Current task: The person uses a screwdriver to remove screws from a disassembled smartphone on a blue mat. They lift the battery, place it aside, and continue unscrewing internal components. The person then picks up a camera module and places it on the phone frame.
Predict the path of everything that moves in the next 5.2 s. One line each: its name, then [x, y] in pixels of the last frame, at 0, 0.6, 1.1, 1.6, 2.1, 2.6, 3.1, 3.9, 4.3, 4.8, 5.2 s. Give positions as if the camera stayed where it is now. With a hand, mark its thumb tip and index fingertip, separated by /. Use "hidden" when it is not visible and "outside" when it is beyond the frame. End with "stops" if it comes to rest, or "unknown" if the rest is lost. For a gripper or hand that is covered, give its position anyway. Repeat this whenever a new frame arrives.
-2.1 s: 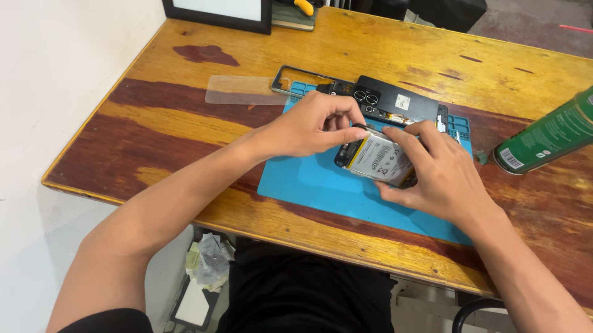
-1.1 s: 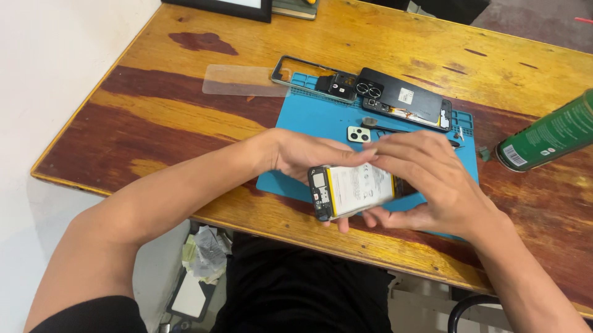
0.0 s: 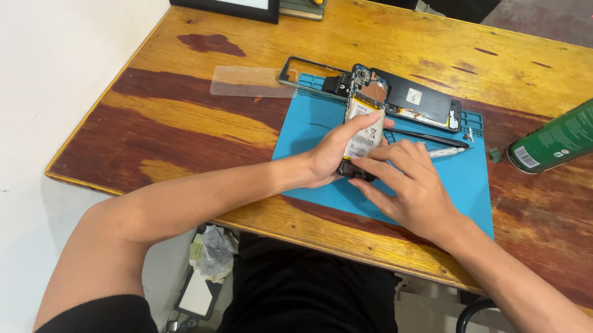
opened smartphone with exposed white battery: [364, 123] [365, 121] [363, 124] [362, 122] [336, 92] [342, 98] [370, 106] [344, 171] [340, 177] [349, 177] [349, 177]
silver precision screwdriver: [446, 152] [446, 152] [446, 152] [446, 152] [446, 152] [446, 152] [446, 152] [446, 152] [442, 151] [438, 150] [434, 139]
left hand: [373, 111]/[393, 125] [356, 99]/[389, 127] [352, 91]/[391, 125] [358, 94]/[392, 123] [368, 95]/[371, 83] [371, 145]/[381, 113] [335, 57]/[354, 55] [294, 189]/[302, 149] [294, 195]/[295, 155] [360, 143]/[357, 119] [360, 143]/[356, 126]
right hand: [357, 186]/[356, 161] [363, 186]/[349, 166] [355, 182]/[352, 164] [365, 182]/[353, 165] [376, 171]/[382, 131] [374, 165]/[393, 149] [406, 157]/[429, 147] [392, 212]/[401, 197] [394, 210]/[389, 201] [437, 168]/[431, 146] [433, 146]/[435, 135]

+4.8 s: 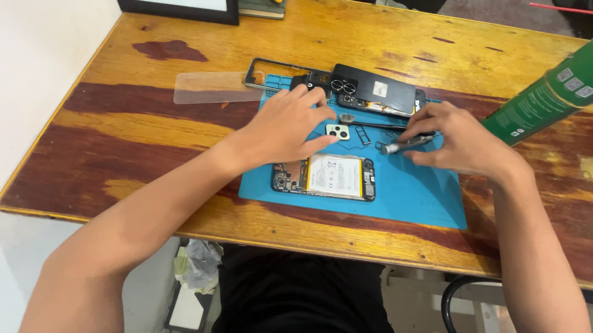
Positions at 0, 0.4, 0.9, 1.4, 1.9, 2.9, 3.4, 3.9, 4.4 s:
silver precision screwdriver: [409, 143] [404, 133] [413, 107] [414, 102] [414, 111] [406, 141] [401, 141] [412, 123] [387, 136]
pale green camera module cover: [337, 132] [342, 136] [284, 110] stops
left hand: [335, 143]/[331, 119] [337, 143]/[331, 126] [286, 103]/[291, 101] [323, 120]/[319, 116] [351, 140]/[348, 140] [354, 121]/[361, 134] [355, 124]/[361, 137] [361, 157]/[368, 149] [358, 189]/[366, 168]
right hand: [411, 160]/[405, 139] [406, 139]/[407, 128] [413, 119]/[409, 87] [411, 112]/[408, 81] [406, 114]/[428, 84] [396, 143]/[444, 126] [390, 148]/[434, 134] [414, 121]/[454, 103] [383, 134]/[406, 114]

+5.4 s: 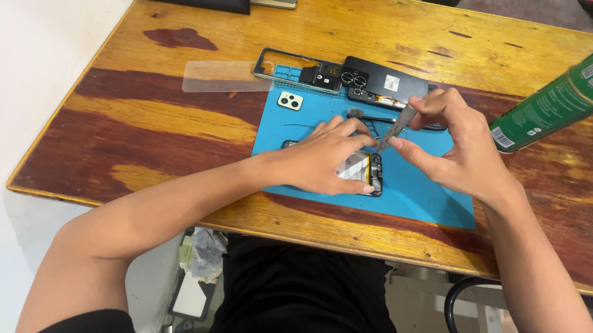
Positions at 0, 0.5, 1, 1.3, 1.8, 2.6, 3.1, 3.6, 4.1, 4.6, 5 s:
silver precision screwdriver: [397, 127] [396, 128] [397, 128] [397, 126] [398, 128] [412, 118] [413, 116] [414, 115] [414, 117] [421, 112] [435, 110]
left hand: [366, 195]/[372, 146] [368, 193]/[374, 141] [296, 77]/[295, 70] [325, 112]/[329, 105] [335, 106]/[328, 102] [351, 107]/[359, 119] [344, 103]/[345, 98] [325, 102]/[324, 96] [321, 99]/[314, 98] [356, 102]/[339, 124] [359, 111]/[366, 121]
right hand: [399, 142]/[416, 107] [398, 140]/[412, 107] [405, 144]/[421, 113] [400, 141]/[416, 106] [394, 137]/[413, 103] [406, 124]/[442, 89] [407, 121]/[440, 91] [406, 122]/[439, 89] [407, 122]/[437, 89] [413, 119]/[454, 90] [429, 113]/[483, 93]

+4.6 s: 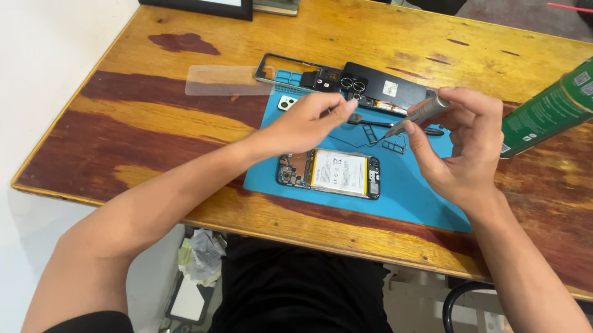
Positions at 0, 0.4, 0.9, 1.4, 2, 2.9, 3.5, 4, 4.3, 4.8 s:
silver precision screwdriver: [415, 117] [428, 115] [431, 119] [414, 124] [407, 127] [411, 125] [416, 119] [391, 137] [389, 141] [388, 143]
left hand: [353, 107]/[336, 128] [356, 115]/[363, 125] [360, 112]/[359, 133] [359, 107]/[363, 127] [357, 107]/[358, 129] [359, 110]/[361, 130] [375, 157]/[372, 157] [362, 216]/[366, 178] stops
right hand: [407, 124]/[447, 95] [423, 118]/[474, 98] [426, 121]/[484, 108] [409, 127]/[465, 123] [404, 133]/[451, 129] [408, 128]/[459, 121] [410, 126]/[450, 101] [388, 145]/[405, 111] [389, 150]/[402, 116] [388, 153]/[402, 119]

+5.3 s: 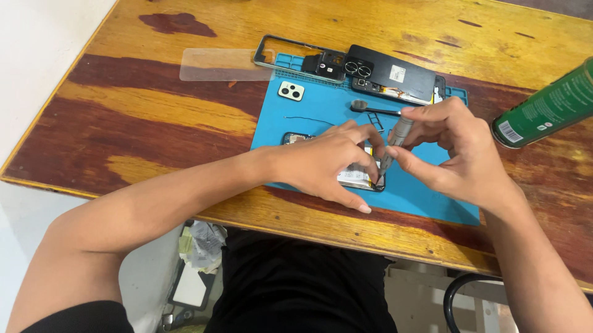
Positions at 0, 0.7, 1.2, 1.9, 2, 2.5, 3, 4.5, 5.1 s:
silver precision screwdriver: [396, 142] [399, 146] [400, 148] [396, 151] [396, 152] [398, 158] [394, 164] stops
left hand: [364, 217]/[370, 186] [358, 199]/[374, 183] [363, 204]/[376, 180] [362, 201]/[375, 175] [361, 200]/[374, 175] [361, 198]/[376, 171] [375, 199]/[392, 162] [378, 166]/[388, 159] [378, 145]/[359, 163]
right hand: [396, 154]/[408, 115] [400, 155]/[413, 118] [404, 161]/[420, 125] [394, 162]/[422, 133] [392, 162]/[423, 140] [395, 175]/[424, 148] [404, 179]/[414, 151] [407, 171]/[421, 154] [389, 177]/[413, 159]

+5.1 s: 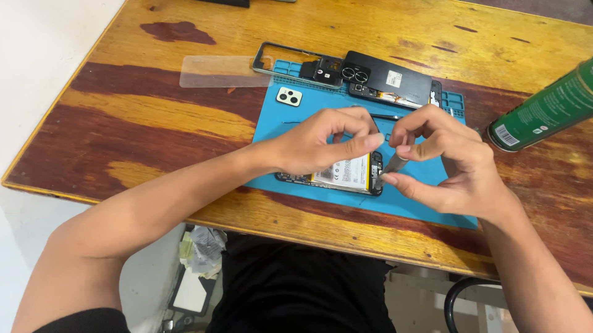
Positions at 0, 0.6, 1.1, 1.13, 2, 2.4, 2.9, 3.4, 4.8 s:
silver precision screwdriver: [394, 166] [400, 169] [408, 145] [408, 145] [394, 156] [393, 156] [394, 159] stops
left hand: [376, 148]/[358, 165] [372, 146]/[374, 151] [357, 193]/[372, 178] [357, 196]/[372, 180] [359, 197]/[370, 186] [357, 198]/[368, 186] [357, 198]/[369, 188] [355, 198]/[365, 186] [352, 222]/[370, 182]
right hand: [388, 180]/[412, 162] [386, 176]/[409, 156] [411, 141]/[422, 115] [411, 141]/[422, 116] [398, 153]/[417, 141] [398, 156]/[415, 141] [391, 166]/[416, 143] [401, 161]/[411, 144] [403, 169]/[406, 143]

